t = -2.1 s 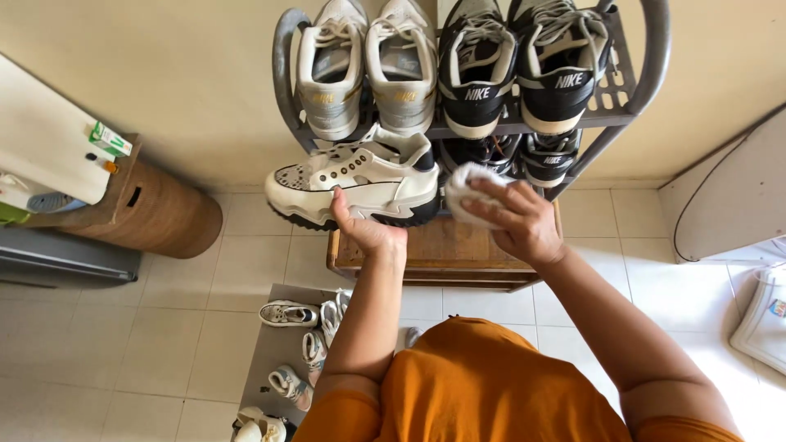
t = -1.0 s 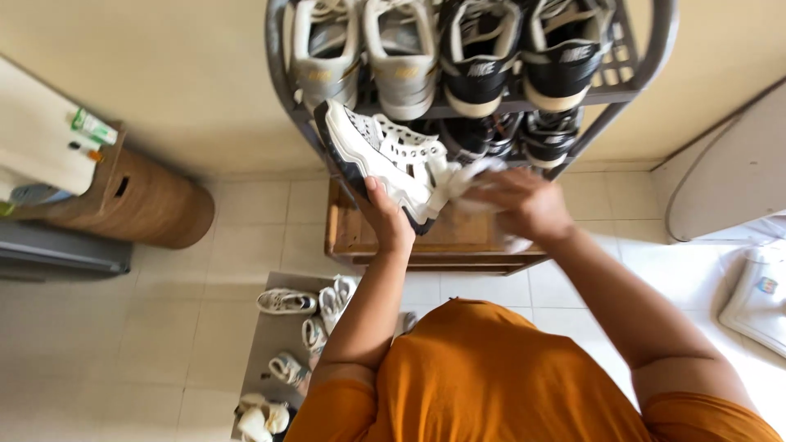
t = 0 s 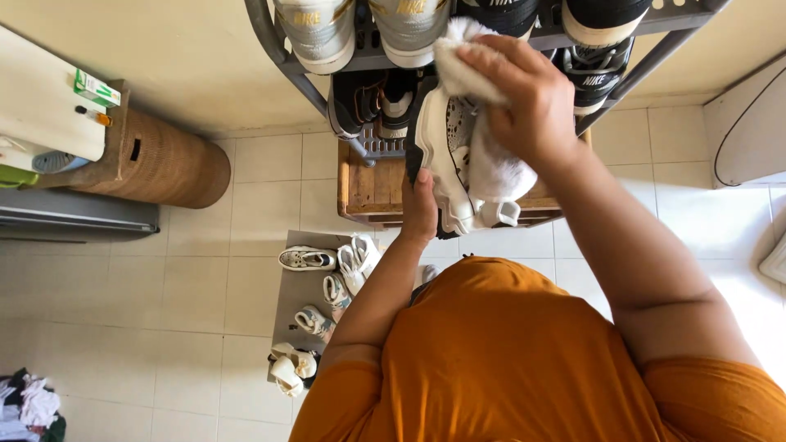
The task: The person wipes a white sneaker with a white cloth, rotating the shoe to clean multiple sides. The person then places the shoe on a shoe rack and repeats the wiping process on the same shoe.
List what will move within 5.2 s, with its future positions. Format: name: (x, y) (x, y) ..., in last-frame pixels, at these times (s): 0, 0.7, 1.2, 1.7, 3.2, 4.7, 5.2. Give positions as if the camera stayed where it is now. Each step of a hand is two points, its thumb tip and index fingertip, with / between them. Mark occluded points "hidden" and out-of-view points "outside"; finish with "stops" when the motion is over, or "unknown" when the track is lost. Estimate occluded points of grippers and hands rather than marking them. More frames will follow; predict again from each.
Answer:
white chunky sneaker with black sole: (450, 160) (444, 161) (390, 152) (384, 153) (424, 190) (394, 127) (393, 132)
white cloth: (485, 110) (446, 132) (482, 181) (498, 175) (517, 233) (443, 156) (441, 154)
left hand: (421, 171)/(434, 170) (401, 160)/(425, 141) (346, 159)/(344, 153) (324, 171)/(336, 172) (385, 181)/(406, 163) (410, 189)/(383, 143) (415, 175)/(385, 141)
right hand: (497, 96)/(459, 59) (443, 157)/(414, 143) (491, 194)/(466, 190) (507, 191)/(491, 185) (496, 254)/(501, 207) (417, 178)/(412, 159) (415, 178)/(408, 158)

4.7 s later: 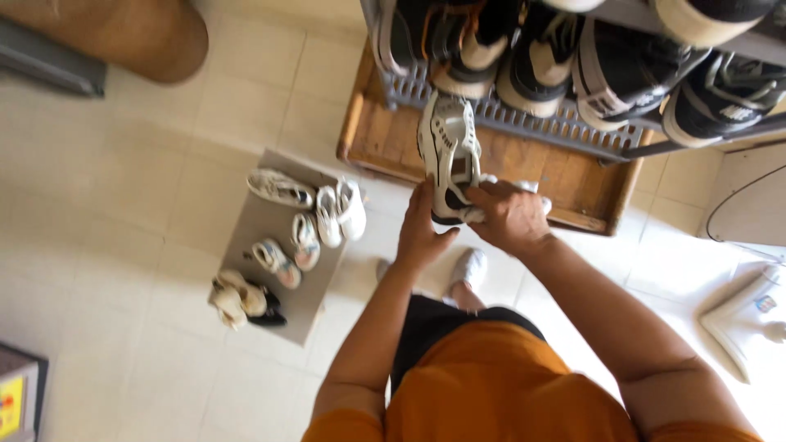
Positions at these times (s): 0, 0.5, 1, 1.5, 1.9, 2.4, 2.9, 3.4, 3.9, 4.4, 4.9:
white chunky sneaker with black sole: (450, 153) (436, 154) (423, 149) (415, 154) (409, 156) (433, 134) hidden hidden hidden hidden (753, 336)
white chunky sneaker with black sole: (281, 189) (281, 189) (281, 189) (281, 189) (281, 189) (281, 189) (281, 189) (460, 70) (498, 74) (500, 206) (525, 269)
white cloth: (510, 199) (501, 193) (494, 174) (492, 170) (495, 179) (477, 197) (471, 192) (551, 129) (588, 125) (594, 329) (767, 377)
left hand: (458, 231)/(431, 172) (460, 211)/(430, 167) (447, 189)/(420, 159) (437, 175)/(414, 149) (437, 176)/(413, 151) (440, 185)/(415, 159) (445, 247)/(440, 234) (476, 202)/(468, 178) (490, 179)/(473, 160) (462, 219)/(490, 206) (529, 283)/(518, 255)
right hand: (472, 220)/(470, 197) (463, 217)/(459, 193) (447, 187)/(448, 173) (438, 170)/(440, 154) (434, 170)/(440, 151) (454, 161)/(485, 119) (457, 186)/(455, 176) (493, 134)/(478, 89) (524, 124)/(508, 83) (587, 323)/(583, 280) (754, 391)/(767, 349)

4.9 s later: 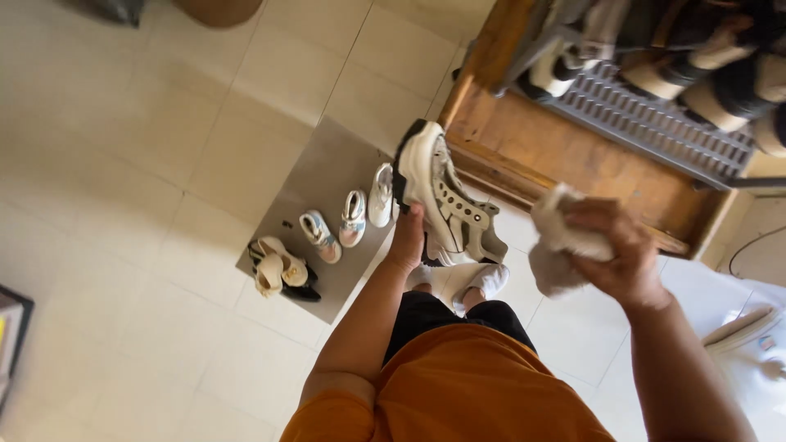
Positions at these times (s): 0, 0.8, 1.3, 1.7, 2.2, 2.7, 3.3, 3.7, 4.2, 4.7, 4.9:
white chunky sneaker with black sole: (442, 199) (450, 199) (458, 204) (470, 212) (474, 201) (451, 150) (431, 152) (413, 159) (406, 159) (449, 185) (454, 177)
white cloth: (562, 239) (504, 194) (528, 213) (521, 136) (545, 116) (504, 172) (498, 181) (523, 186) (531, 202) (487, 137) (457, 179)
left hand: (421, 199)/(426, 184) (425, 191)/(418, 176) (436, 197)/(429, 177) (433, 212)/(434, 229) (437, 199)/(447, 171) (432, 162)/(428, 141) (412, 153)/(387, 138) (385, 163)/(386, 153) (363, 168)/(359, 165) (412, 181)/(421, 169) (414, 179)/(435, 162)
right hand: (558, 253)/(560, 218) (503, 206)/(487, 182) (525, 239)/(509, 231) (514, 137)/(506, 119) (552, 124)/(535, 89) (478, 195)/(458, 177) (470, 205)/(446, 196) (527, 208)/(504, 195) (535, 216)/(517, 202) (494, 126)/(476, 109) (471, 172)/(449, 170)

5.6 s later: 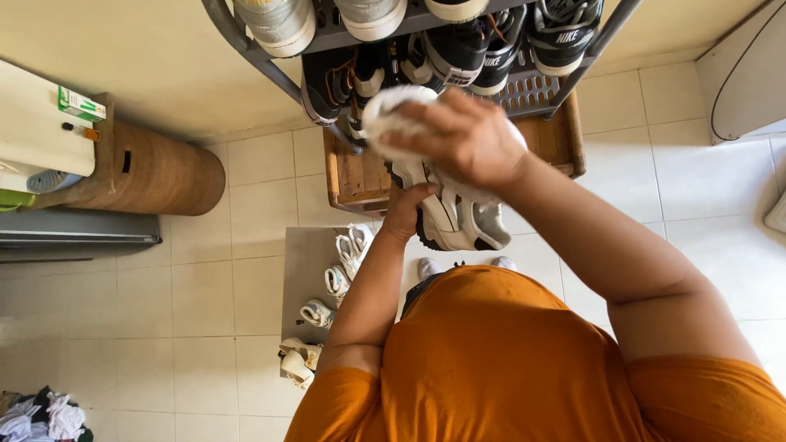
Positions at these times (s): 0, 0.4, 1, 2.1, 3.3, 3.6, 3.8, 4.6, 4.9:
white chunky sneaker with black sole: (448, 196) (432, 184) (428, 181) (393, 168) (420, 168) (392, 142) (395, 144) (403, 143) (405, 143)
white cloth: (403, 120) (419, 95) (410, 90) (431, 141) (400, 100) (458, 160) (490, 155) (513, 212) (485, 222)
left hand: (437, 187)/(431, 162) (419, 190)/(424, 163) (409, 189)/(418, 154) (366, 179)/(372, 142) (390, 158)/(400, 148) (367, 140)/(368, 128) (368, 142)/(359, 140) (380, 143)/(371, 136) (382, 157)/(386, 149)
right hand: (403, 179)/(386, 132) (459, 114)/(417, 98) (436, 116)/(399, 104) (460, 154)/(429, 151) (416, 138)/(389, 112) (449, 190)/(425, 173) (496, 177)/(467, 166) (508, 192)/(482, 174) (471, 209)/(431, 178)

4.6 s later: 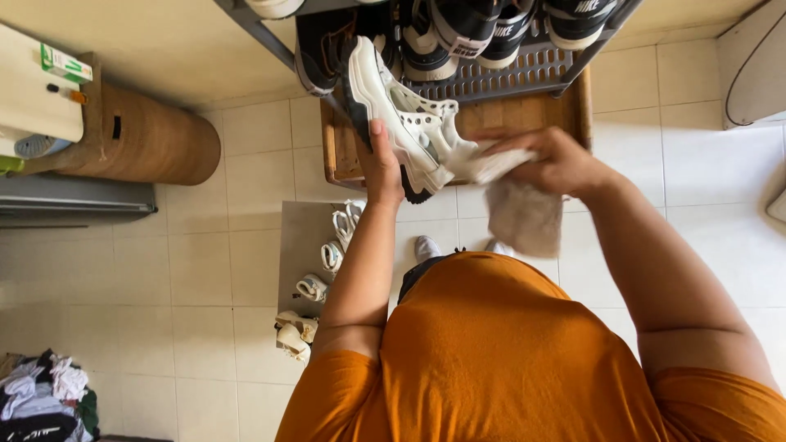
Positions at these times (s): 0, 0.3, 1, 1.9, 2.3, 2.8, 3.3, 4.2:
white chunky sneaker with black sole: (399, 120) (401, 121) (409, 131) (406, 152) (397, 141) (393, 127) (406, 129) (403, 129)
white cloth: (513, 194) (484, 204) (454, 219) (408, 134) (427, 167) (442, 169) (503, 193) (470, 117)
left hand: (374, 120)/(365, 113) (376, 135)/(381, 127) (413, 157)/(358, 135) (367, 132)/(402, 114) (356, 136)/(378, 115) (360, 134)/(378, 109) (396, 123)/(368, 107) (367, 119)/(367, 100)
right hand: (508, 173)/(481, 154) (470, 191)/(428, 158) (459, 207)/(425, 190) (419, 158)/(395, 123) (425, 175)/(410, 164) (441, 155)/(425, 122) (472, 183)/(473, 170) (486, 116)/(448, 84)

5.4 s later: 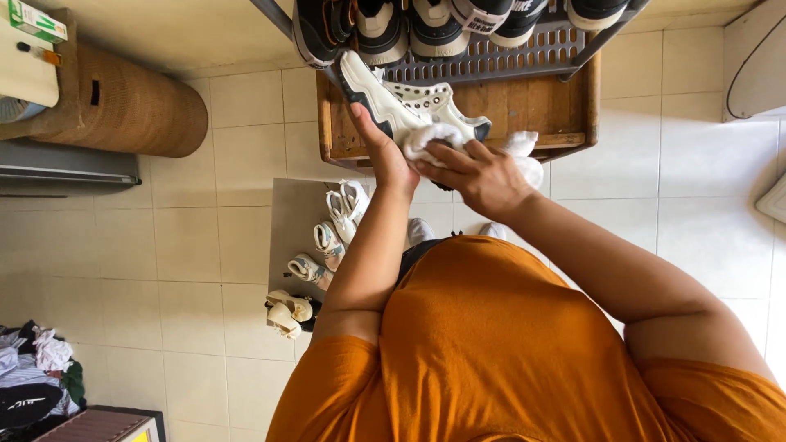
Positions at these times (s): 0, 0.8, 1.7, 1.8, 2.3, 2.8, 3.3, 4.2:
white chunky sneaker with black sole: (405, 113) (375, 116) (374, 98) (373, 107) (404, 126) (445, 164) (414, 139) (382, 142)
white cloth: (454, 147) (508, 127) (407, 107) (422, 131) (442, 111) (423, 80) (440, 49) (426, 129)
left hand: (356, 98)/(352, 92) (334, 96)/(337, 96) (354, 98)/(370, 80) (343, 97)/(349, 83) (361, 102)/(367, 100) (402, 128)/(411, 109) (369, 137)/(399, 108) (344, 114)/(366, 72)
right hand: (449, 164)/(428, 160) (507, 144)/(487, 144) (411, 147)/(383, 107) (430, 160)/(405, 136) (464, 146)/(438, 135) (429, 100)/(421, 83) (452, 52)/(419, 10) (452, 151)/(417, 142)

